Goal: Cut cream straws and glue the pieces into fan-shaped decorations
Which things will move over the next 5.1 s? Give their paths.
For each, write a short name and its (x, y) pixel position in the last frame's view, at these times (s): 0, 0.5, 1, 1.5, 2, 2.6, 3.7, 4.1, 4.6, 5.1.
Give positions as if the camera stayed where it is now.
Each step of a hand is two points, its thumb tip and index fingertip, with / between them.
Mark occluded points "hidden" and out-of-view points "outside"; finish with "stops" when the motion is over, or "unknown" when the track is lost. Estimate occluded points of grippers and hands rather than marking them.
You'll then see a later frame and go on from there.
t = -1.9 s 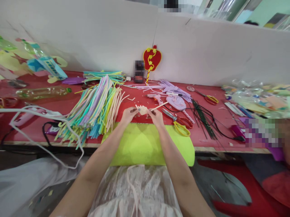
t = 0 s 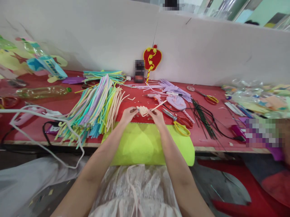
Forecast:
small cream fan-shaped piece: (143, 111) (143, 111) (143, 110) (143, 110) (143, 110) (153, 110) stops
left hand: (139, 110)/(139, 110) (140, 111)/(140, 111) (140, 110)/(139, 111) (140, 110)/(139, 112) (140, 111)/(139, 112) (140, 112)/(140, 112) (142, 112)/(143, 113) (142, 111)/(143, 112) (143, 111)/(144, 112) (141, 113)/(141, 109)
right hand: (148, 111)/(148, 111) (148, 111)/(148, 110) (144, 115)/(143, 114) (146, 113)/(145, 113) (147, 112)/(145, 112) (147, 112)/(147, 114) (147, 111)/(146, 112) (149, 110)/(148, 111) stops

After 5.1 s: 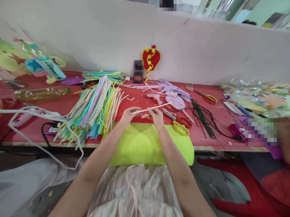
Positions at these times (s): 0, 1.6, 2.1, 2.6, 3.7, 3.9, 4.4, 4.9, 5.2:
long cream pipe-cleaner straw: (151, 108) (148, 108) (147, 108) (146, 108) (139, 104) (140, 103) stops
lilac round fan with handle: (175, 102) hidden (196, 94) (214, 84) (167, 98) (170, 98) (170, 108) (172, 107) (176, 108)
left hand: (141, 113)/(140, 109) (139, 110)/(139, 109) (139, 109)/(138, 109) (139, 109)/(138, 109) (133, 106)/(133, 106) stops

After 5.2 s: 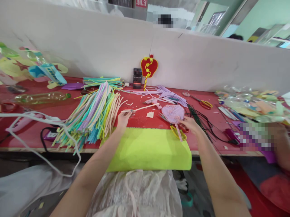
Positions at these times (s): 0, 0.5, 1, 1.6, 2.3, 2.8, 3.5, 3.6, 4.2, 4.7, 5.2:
long cream pipe-cleaner straw: (140, 108) (140, 109) (140, 108) (140, 108) (150, 114) (150, 114) (150, 112) (150, 111) (154, 110) (150, 110) (150, 112)
small cream fan-shaped piece: (150, 115) (150, 115) (149, 112) (135, 115) (139, 115) (140, 115) (140, 115) (140, 115) (138, 115) (141, 114) (142, 114)
left hand: (132, 111)/(132, 111) (132, 111)/(132, 111) (132, 111)/(132, 110) (132, 111)/(132, 111) (138, 114)/(137, 114) (139, 115)/(138, 114) (142, 119)/(141, 119) (142, 120)/(142, 120) (136, 115)/(133, 114) (138, 114)/(136, 112) (138, 114)/(136, 112)
right hand: (177, 121)/(178, 120) (155, 118)/(153, 116) (150, 114)/(150, 115) (137, 117)/(137, 116) (148, 113)/(146, 115) (145, 115)/(144, 114) (145, 116)/(145, 117) (145, 116)/(145, 118) (150, 112)/(148, 114) (146, 114)/(144, 116) (144, 116)/(143, 116)

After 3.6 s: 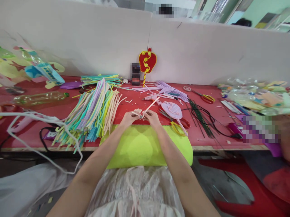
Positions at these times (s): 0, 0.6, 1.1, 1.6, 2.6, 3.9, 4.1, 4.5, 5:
left hand: (141, 117)/(141, 116) (135, 112)/(132, 111) (136, 111)/(135, 109) (137, 111)/(135, 109) (139, 113)/(138, 108) (138, 112)/(137, 111) (137, 111)/(136, 111) (139, 112)/(138, 112) (133, 108)/(132, 108)
right hand: (144, 113)/(144, 114) (149, 109)/(147, 110) (144, 111)/(143, 113) (143, 112)/(142, 113) (144, 111)/(143, 111) (142, 113)/(141, 112) (140, 115)/(141, 114) (141, 114)/(143, 115) (144, 111)/(145, 114)

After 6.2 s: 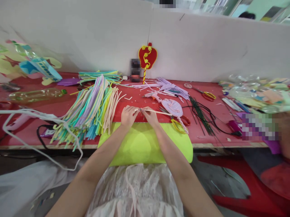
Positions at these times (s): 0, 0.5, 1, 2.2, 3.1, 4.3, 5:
long cream pipe-cleaner straw: (154, 111) (154, 110) (154, 110) (145, 102) (153, 106) (149, 107) (153, 104)
small cream fan-shaped piece: (136, 112) (136, 112) (136, 112) (136, 112) (136, 112) (139, 108) (142, 107)

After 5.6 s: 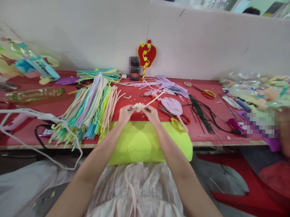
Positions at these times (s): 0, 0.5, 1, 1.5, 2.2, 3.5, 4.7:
long cream pipe-cleaner straw: (151, 102) (151, 104) (150, 103) (153, 104) (152, 105) (149, 106) (147, 109)
small cream fan-shaped piece: (140, 107) (139, 108) (139, 108) (140, 106) (140, 107) (138, 110) (136, 112)
left hand: (137, 108)/(137, 107) (137, 109)/(136, 108) (137, 109)/(136, 108) (136, 109)/(137, 109) (138, 111)/(136, 108) (135, 111)/(135, 106) (143, 126)/(139, 115)
right hand: (142, 109)/(142, 109) (143, 109)/(142, 109) (143, 108)/(142, 108) (145, 107)/(144, 108) (143, 107)/(143, 109) (143, 109)/(142, 109) (148, 108)/(150, 110)

